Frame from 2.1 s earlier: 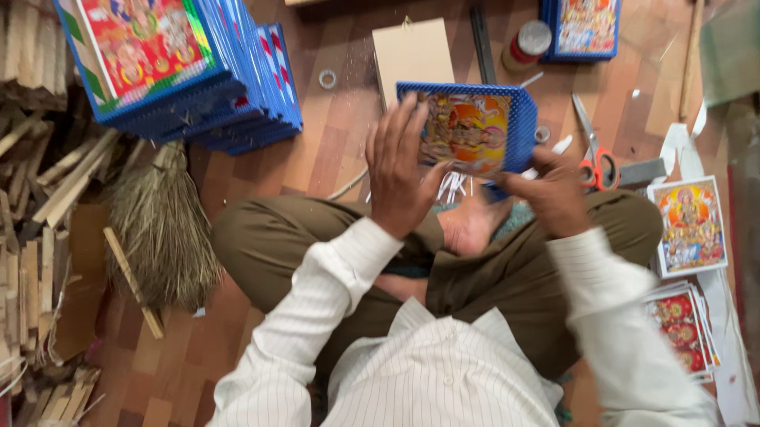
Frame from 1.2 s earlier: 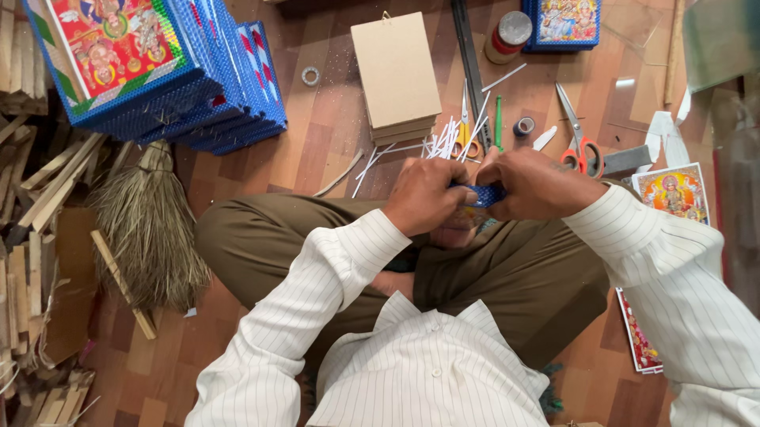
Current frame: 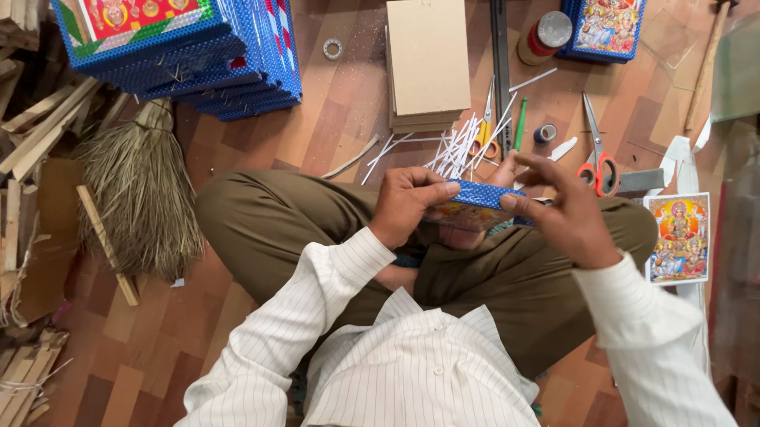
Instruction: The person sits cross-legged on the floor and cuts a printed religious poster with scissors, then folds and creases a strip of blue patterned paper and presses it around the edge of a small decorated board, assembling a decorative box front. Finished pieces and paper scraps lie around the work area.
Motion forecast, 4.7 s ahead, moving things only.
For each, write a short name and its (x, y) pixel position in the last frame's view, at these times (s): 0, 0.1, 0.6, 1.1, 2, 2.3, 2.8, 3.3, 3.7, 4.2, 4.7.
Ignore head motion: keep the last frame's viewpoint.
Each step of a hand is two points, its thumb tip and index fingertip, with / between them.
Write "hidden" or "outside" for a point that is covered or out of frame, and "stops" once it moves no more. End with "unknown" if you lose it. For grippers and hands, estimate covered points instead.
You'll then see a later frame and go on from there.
blue-edged religious picture board: (473, 205) (474, 203) (489, 212) (484, 228) (473, 235) (481, 231) (486, 209) (479, 239) (489, 208) (481, 203) (481, 203)
left hand: (454, 185)/(451, 191) (453, 184)/(449, 190) (444, 202)/(446, 209) (438, 223)/(442, 222) (438, 234)/(440, 232) (442, 222)/(442, 221) (447, 193)/(445, 202) (436, 232)/(438, 230) (451, 193)/(449, 199) (461, 182)/(460, 188) (463, 179)/(462, 185)
right hand: (506, 201)/(513, 169) (501, 207)/(512, 176) (472, 241)/(462, 209) (510, 246)/(508, 236) (459, 158)/(460, 153) (503, 120)/(504, 117) (561, 126)/(564, 115) (530, 174)/(540, 167) (543, 159)/(544, 152) (514, 172)/(512, 164) (511, 169)/(512, 162)

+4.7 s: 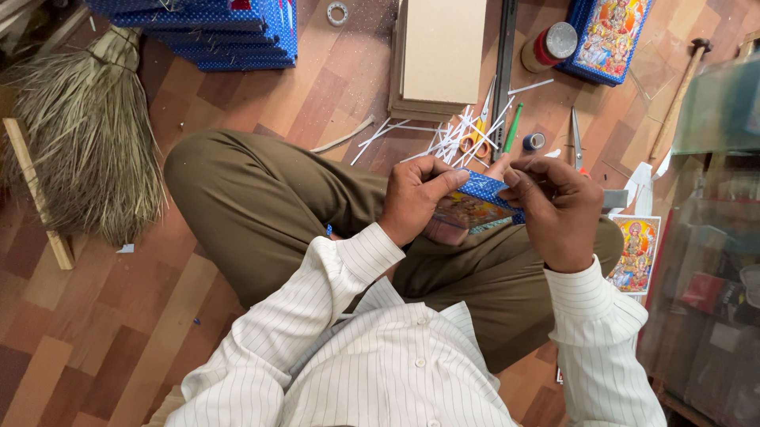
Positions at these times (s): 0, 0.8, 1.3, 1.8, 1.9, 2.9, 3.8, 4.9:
left hand: (463, 175)/(458, 182) (464, 179)/(460, 184) (464, 179)/(461, 183) (463, 179)/(459, 185) (463, 179)/(459, 185) (453, 182)/(452, 185) (466, 196)/(461, 198) (474, 202)/(472, 189)
right hand: (514, 172)/(515, 166) (506, 169)/(509, 165) (503, 170)/(505, 164) (500, 168)/(501, 164) (500, 166)/(501, 163) (512, 193)/(503, 184) (504, 209)/(516, 182) (492, 210)/(493, 194)

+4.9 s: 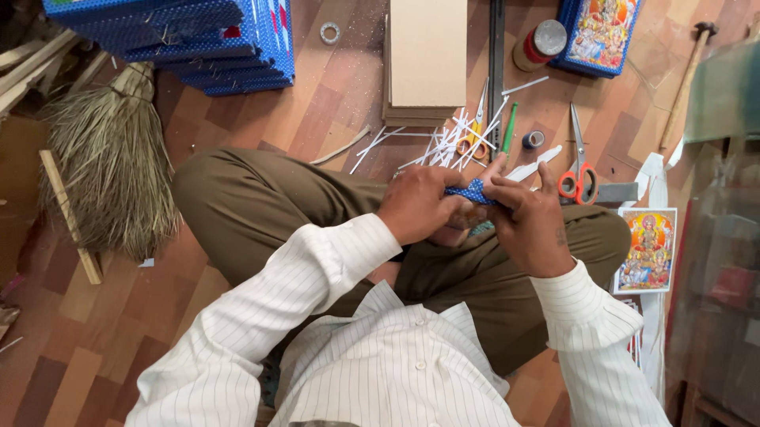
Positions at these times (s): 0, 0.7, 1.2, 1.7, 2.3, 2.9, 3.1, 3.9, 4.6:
blue-edged religious picture board: (473, 197) (466, 197) (471, 199) (472, 209) (474, 206) (477, 211) (479, 211) (470, 200) (478, 207)
left hand: (466, 201)/(464, 189) (456, 191)/(445, 170) (459, 200)/(458, 185) (454, 210)/(456, 198) (458, 210)/(464, 194) (459, 214)/(471, 188) (457, 217)/(469, 193) (454, 211)/(466, 192) (448, 217)/(478, 168)
right hand: (489, 209)/(488, 192) (483, 204)/(488, 182) (494, 206)/(509, 192) (484, 222)/(487, 202) (490, 214)/(506, 186) (419, 253)/(439, 259) (417, 261)/(433, 258) (413, 252)/(426, 233) (471, 226)/(478, 217)

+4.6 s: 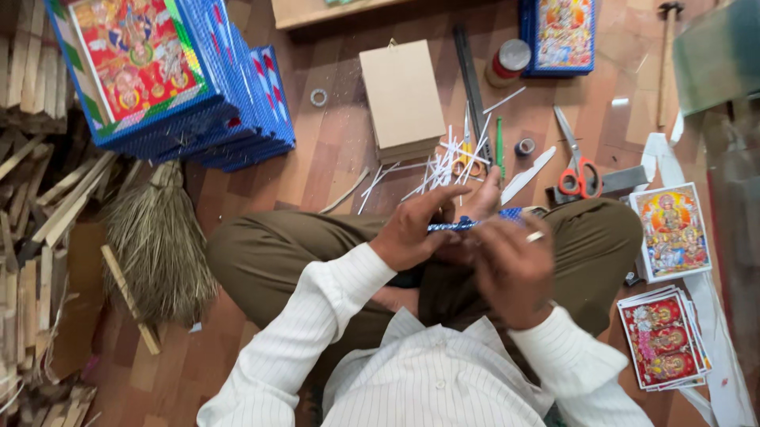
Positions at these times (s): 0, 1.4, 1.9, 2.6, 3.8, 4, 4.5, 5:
blue-edged religious picture board: (473, 223) (472, 232) (473, 233) (475, 236) (472, 235) (467, 236) (457, 230) (412, 136)
left hand: (450, 237)/(464, 188) (457, 228)/(457, 224) (460, 224)/(455, 225) (465, 230)/(459, 225) (459, 241)/(466, 219) (463, 241)/(476, 205) (436, 236)/(434, 222) (442, 193)/(437, 169)
right hand: (470, 242)/(473, 232) (474, 241)/(475, 229) (477, 245)/(468, 241) (477, 243)/(473, 239) (478, 238)/(473, 220) (479, 238)/(470, 225) (495, 233)/(482, 217) (459, 143)/(453, 140)

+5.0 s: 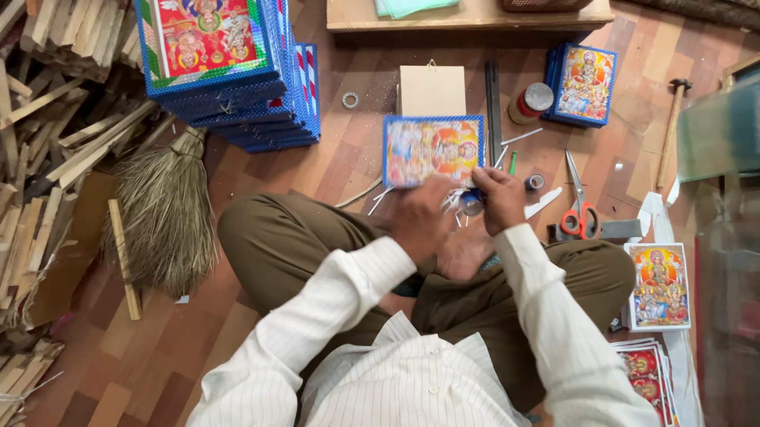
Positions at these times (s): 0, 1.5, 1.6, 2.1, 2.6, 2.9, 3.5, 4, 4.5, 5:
blue-edged religious picture board: (435, 151) (434, 140) (433, 141) (436, 142) (435, 143) (434, 144) (432, 146) (438, 150) (468, 211) (454, 243)
left hand: (456, 207)/(456, 184) (380, 172)/(367, 162) (382, 172)/(375, 158) (386, 169)/(381, 163) (385, 167)/(381, 165) (384, 166)/(380, 166) (386, 177)/(385, 176) (395, 189)/(397, 187) (442, 204)/(436, 163) (423, 227)/(421, 221)
right hand: (475, 166)/(470, 163) (477, 158)/(468, 159) (486, 166)/(481, 159) (471, 181)/(476, 174) (471, 180)/(475, 177) (469, 180)/(474, 176) (469, 162)/(485, 156) (407, 181)/(411, 178) (500, 250)/(497, 230) (497, 264)/(490, 251)

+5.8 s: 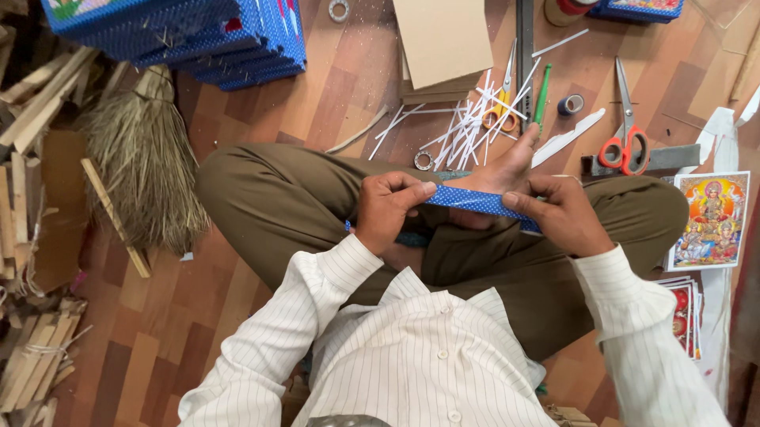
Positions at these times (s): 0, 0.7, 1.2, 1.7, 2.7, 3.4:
blue-edged religious picture board: (477, 202) (473, 207) (479, 205) (492, 204) (471, 207) (493, 207)
left hand: (431, 186)/(428, 194) (453, 198)/(440, 181) (456, 197)/(435, 194) (458, 188)/(440, 190) (422, 188)/(418, 182) (449, 209)/(472, 183)
right hand: (506, 199)/(516, 210) (504, 205)/(512, 212) (501, 198)/(507, 210) (469, 228)/(455, 206) (469, 211)/(467, 200) (568, 193)/(581, 177)

